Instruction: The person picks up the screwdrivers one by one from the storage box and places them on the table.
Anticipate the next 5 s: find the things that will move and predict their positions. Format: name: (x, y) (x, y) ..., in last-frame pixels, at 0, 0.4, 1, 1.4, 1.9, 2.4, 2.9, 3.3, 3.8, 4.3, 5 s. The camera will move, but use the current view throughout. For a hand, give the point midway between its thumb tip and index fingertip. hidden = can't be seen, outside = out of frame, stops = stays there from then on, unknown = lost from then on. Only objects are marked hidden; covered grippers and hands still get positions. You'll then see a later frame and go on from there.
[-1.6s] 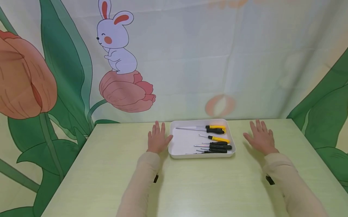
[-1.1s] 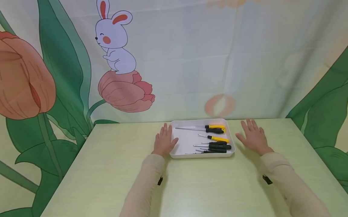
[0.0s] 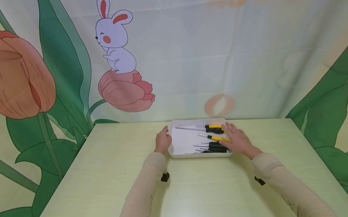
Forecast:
right hand: (212, 130) (208, 133) (204, 140) (202, 144) (200, 145) stops

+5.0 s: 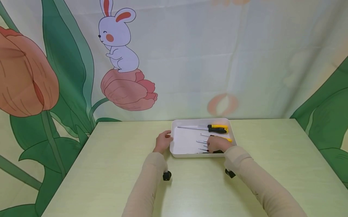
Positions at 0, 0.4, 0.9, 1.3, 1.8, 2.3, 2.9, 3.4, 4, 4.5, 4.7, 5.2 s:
small black-handled screwdriver: (212, 151) (212, 151) (214, 149) (213, 146) (212, 143) (211, 144) (205, 148) (202, 155) (200, 165) (199, 172) (198, 174) (197, 176)
right hand: (202, 146) (202, 145) (203, 143) (202, 139) (201, 136) (200, 135) (196, 141) (194, 147) (192, 155) (191, 161) (190, 162) (190, 165)

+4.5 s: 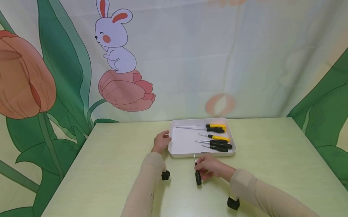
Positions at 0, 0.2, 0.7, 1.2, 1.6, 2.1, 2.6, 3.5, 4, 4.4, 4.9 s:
right hand: (189, 160) (189, 162) (188, 165) (187, 165) (187, 166) (188, 166) (188, 166) (189, 164) (190, 154) (192, 146) (194, 139)

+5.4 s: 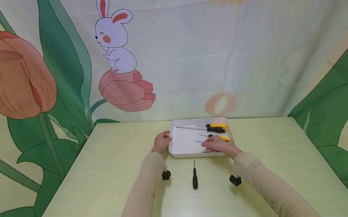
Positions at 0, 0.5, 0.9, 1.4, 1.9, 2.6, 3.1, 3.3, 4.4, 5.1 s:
right hand: (196, 141) (196, 142) (194, 144) (189, 144) stops

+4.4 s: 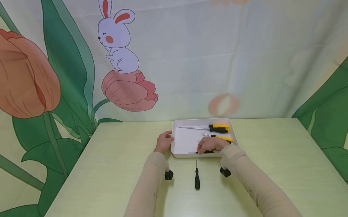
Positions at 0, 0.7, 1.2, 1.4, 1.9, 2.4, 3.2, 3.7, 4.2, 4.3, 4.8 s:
small black-handled screwdriver: (202, 153) (202, 151) (202, 148) (202, 148) (203, 148) (203, 153) (203, 164) (204, 171) (204, 174) stops
right hand: (192, 148) (192, 146) (191, 143) (191, 142) (193, 142) (194, 145) (194, 154) (195, 160) (196, 164) stops

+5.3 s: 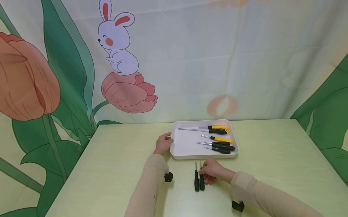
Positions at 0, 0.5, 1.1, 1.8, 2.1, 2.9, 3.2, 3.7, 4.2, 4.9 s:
right hand: (194, 167) (194, 167) (194, 167) (194, 166) (195, 163) (196, 151) (198, 146) (199, 142) (201, 141) (204, 145)

